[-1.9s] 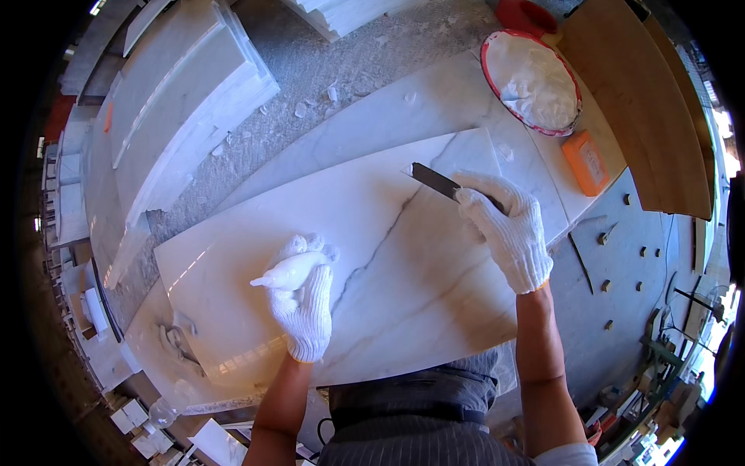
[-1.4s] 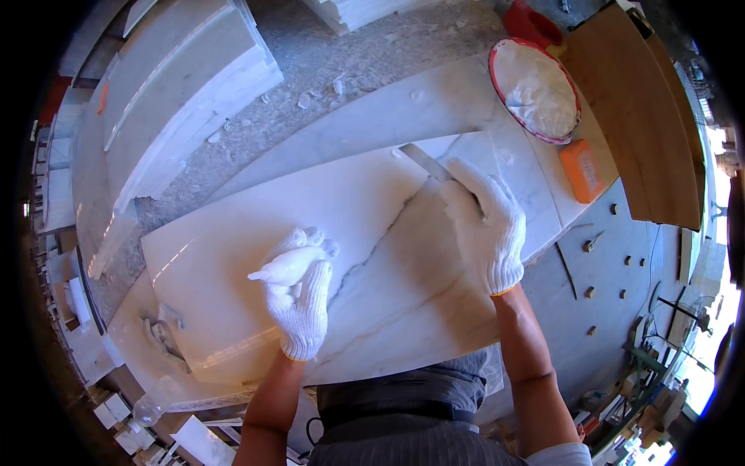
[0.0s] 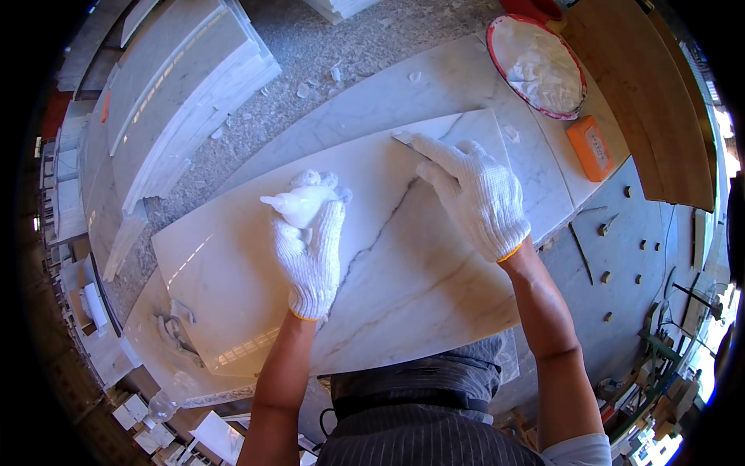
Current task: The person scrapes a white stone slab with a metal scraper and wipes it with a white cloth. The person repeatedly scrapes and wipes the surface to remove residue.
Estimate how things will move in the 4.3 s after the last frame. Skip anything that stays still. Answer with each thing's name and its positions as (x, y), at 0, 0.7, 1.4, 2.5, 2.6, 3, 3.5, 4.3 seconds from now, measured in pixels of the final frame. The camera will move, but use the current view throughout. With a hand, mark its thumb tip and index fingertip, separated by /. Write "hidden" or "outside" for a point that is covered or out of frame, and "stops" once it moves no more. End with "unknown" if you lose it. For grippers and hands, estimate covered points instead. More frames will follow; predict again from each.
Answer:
metal scraper blade: (412, 143) (407, 145) (420, 151) (431, 191) stops
white plastic squeeze bottle: (299, 205) (298, 201) (296, 198) (347, 134) stops
left hand: (333, 206)/(308, 176) (329, 203)/(306, 175) (314, 203)/(288, 176) (328, 146)/(334, 106) (328, 146)/(334, 107) (327, 141)/(336, 108) stops
right hand: (433, 170)/(426, 140) (438, 183)/(423, 147) (453, 182)/(432, 146) (445, 233)/(447, 192) stops

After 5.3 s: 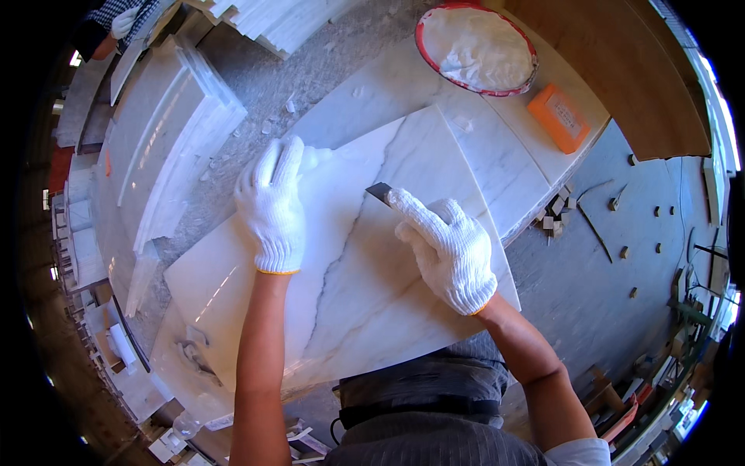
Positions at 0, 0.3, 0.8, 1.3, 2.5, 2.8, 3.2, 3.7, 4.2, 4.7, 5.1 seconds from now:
metal scraper blade: (383, 195) (440, 202) (520, 261) (517, 312) (397, 123) (444, 144) (414, 182) (402, 175) (399, 170) (392, 179) (380, 193)
white plastic squeeze bottle: (309, 158) (255, 157) (264, 154) (297, 157) (270, 191) stops
white marble slab with dark vein: (343, 252) (343, 248) (337, 255) (342, 276) (333, 288) (331, 295) (338, 288) stops
left hand: (288, 172)/(290, 139) (264, 166)/(248, 149) (270, 166)/(257, 155) (302, 176)/(287, 163) (279, 204)/(267, 186) (278, 209)/(264, 185) (279, 205)/(266, 187) stops
right hand: (409, 234)/(397, 194) (451, 234)/(464, 187) (523, 276)/(514, 275) (531, 318)/(525, 316) (415, 161)/(399, 144) (459, 165)/(448, 153) (433, 211)/(434, 180) (421, 206)/(419, 175) (417, 202)/(416, 172) (416, 209)/(409, 180) (415, 216)/(401, 187)

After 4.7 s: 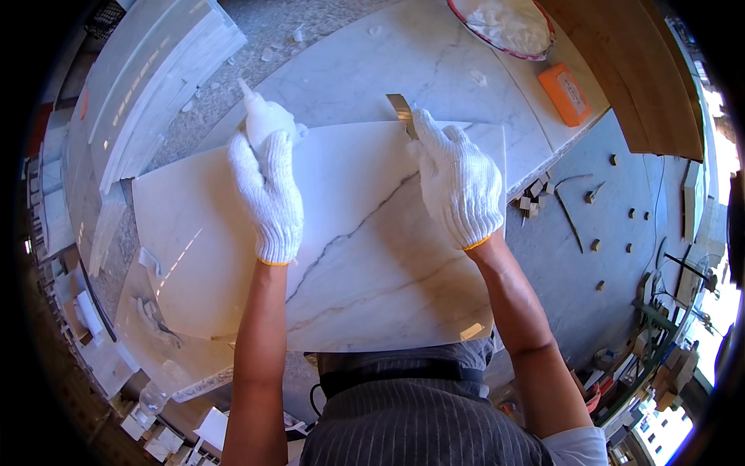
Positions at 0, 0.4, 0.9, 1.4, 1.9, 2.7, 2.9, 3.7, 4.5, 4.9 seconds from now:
metal scraper blade: (404, 115) (388, 129) (463, 174) (505, 128) (369, 129) (375, 139) (376, 139) (379, 145) (374, 135) (383, 150)
white plastic squeeze bottle: (267, 119) (268, 119) (274, 118) (397, 147) (277, 196) (275, 201) (273, 202) (272, 204) (271, 195) (271, 197)
left hand: (277, 132)/(262, 119) (277, 131)/(263, 117) (285, 131)/(272, 113) (400, 177)/(393, 147) (289, 208)/(260, 185) (291, 213)/(255, 189) (287, 215)/(252, 191) (286, 215)/(253, 192) (284, 211)/(256, 186) (283, 210)/(256, 185)
right hand: (425, 150)/(422, 119) (423, 158)/(413, 125) (477, 213)/(476, 170) (520, 159)/(512, 130) (413, 114)/(394, 106) (414, 119)/(395, 112) (420, 123)/(401, 116) (421, 122)/(400, 116) (423, 118)/(404, 111) (429, 124)/(409, 119)

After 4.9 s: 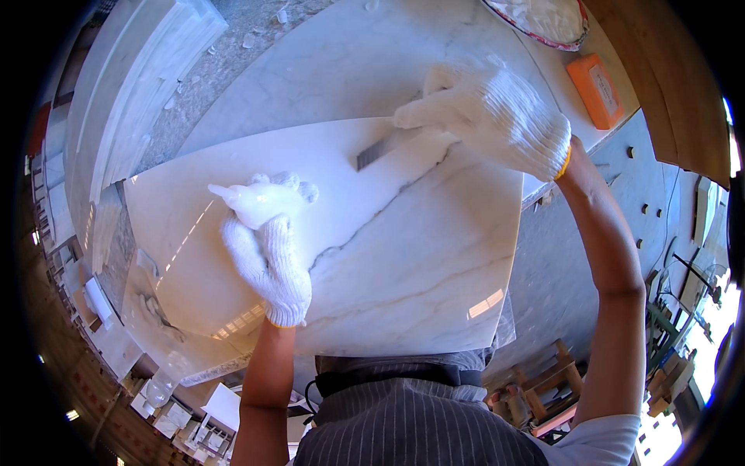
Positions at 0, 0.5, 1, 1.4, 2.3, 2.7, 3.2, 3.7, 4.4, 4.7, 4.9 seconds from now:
metal scraper blade: (383, 148) (401, 132) (487, 49) (534, 94) (368, 200) (437, 161) (393, 122) (394, 133) (474, 153) (411, 230) (459, 254)
white plastic squeeze bottle: (258, 203) (255, 197) (267, 193) (258, 189) (251, 177) (251, 178) (251, 179) (251, 180) (257, 198) (407, 312) (401, 342)
left hand: (272, 218)/(242, 189) (272, 212)/(242, 183) (279, 216)/(246, 181) (269, 206)/(246, 177) (260, 197)/(242, 169) (259, 197)/(241, 171) (260, 200)/(246, 173) (262, 201)/(246, 172) (293, 206)/(257, 178) (422, 323)/(426, 304) (415, 349)/(418, 334)
right hand: (439, 119)/(415, 113) (460, 102)/(431, 95) (492, 100)/(476, 81) (526, 147)/(506, 133) (418, 205)/(419, 195) (470, 197)/(466, 175) (450, 130)/(423, 110) (448, 128)/(417, 115) (501, 190)/(485, 185) (436, 283)/(448, 222) (472, 300)/(487, 240)

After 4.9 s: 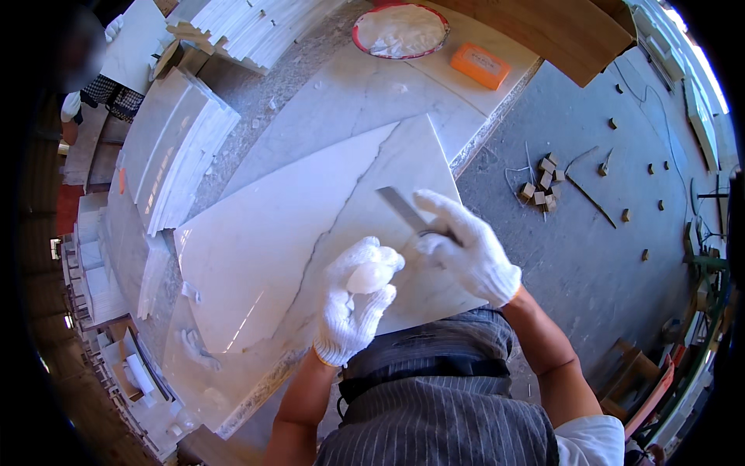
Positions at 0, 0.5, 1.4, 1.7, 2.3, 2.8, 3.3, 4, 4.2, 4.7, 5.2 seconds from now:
metal scraper blade: (404, 210) (500, 233) (424, 48) (412, 52) (430, 56) (464, 171) (468, 155) (463, 158) (450, 163) (441, 145) (438, 150)
white plastic squeeze bottle: (369, 276) (318, 316) (351, 202) (351, 205) (351, 203) (344, 200) (343, 198) (331, 178) stops
white marble slab with dark vein: (322, 238) (329, 237) (338, 238) stops
left hand: (386, 286)/(379, 264) (332, 321)/(310, 301) (366, 210)/(347, 195) (371, 210)/(348, 192) (370, 213)/(345, 195) (360, 209)/(339, 192) (359, 206)/(339, 189) (358, 178)/(333, 164) (353, 178)/(330, 163) (350, 178)/(326, 162) (346, 178)/(323, 162)
right hand: (429, 243)/(425, 197) (491, 250)/(482, 243) (448, 57)/(443, 47) (434, 56)/(434, 52) (454, 60)/(448, 55) (482, 185)/(481, 172) (485, 176)/(489, 158) (477, 180)/(473, 153) (464, 183)/(463, 156) (455, 170)/(453, 147) (461, 178)/(453, 154)

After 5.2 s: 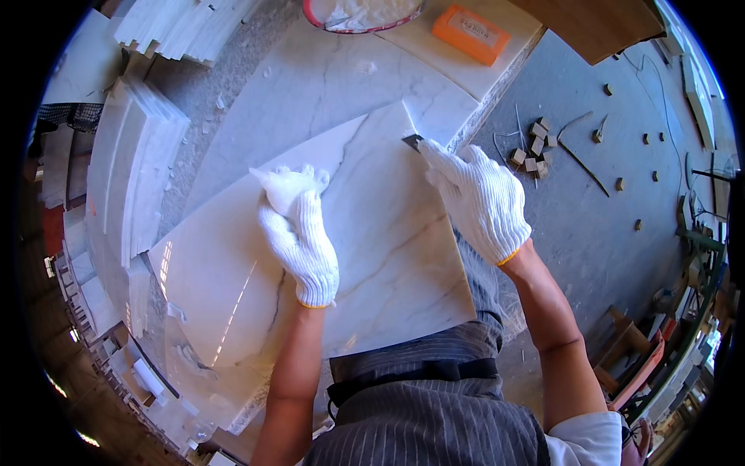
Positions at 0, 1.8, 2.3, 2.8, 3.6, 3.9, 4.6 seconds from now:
metal scraper blade: (417, 144) (406, 218) (402, 219) (399, 219) (398, 220) (397, 220) (401, 242)
white plastic squeeze bottle: (286, 190) (356, 137) (360, 137) (364, 136) (365, 137) (367, 137) (273, 140)
left hand: (306, 192)/(279, 174) (334, 151)/(348, 115) (343, 152)/(350, 115) (342, 148)/(352, 119) (340, 148)/(355, 118) (341, 149)/(358, 120) (283, 146)/(263, 128)
right hand: (446, 179)/(436, 149) (412, 262)/(419, 221) (411, 263)/(416, 220) (410, 264)/(415, 221) (408, 263)/(415, 222) (408, 264)/(414, 221) (411, 272)/(416, 216)

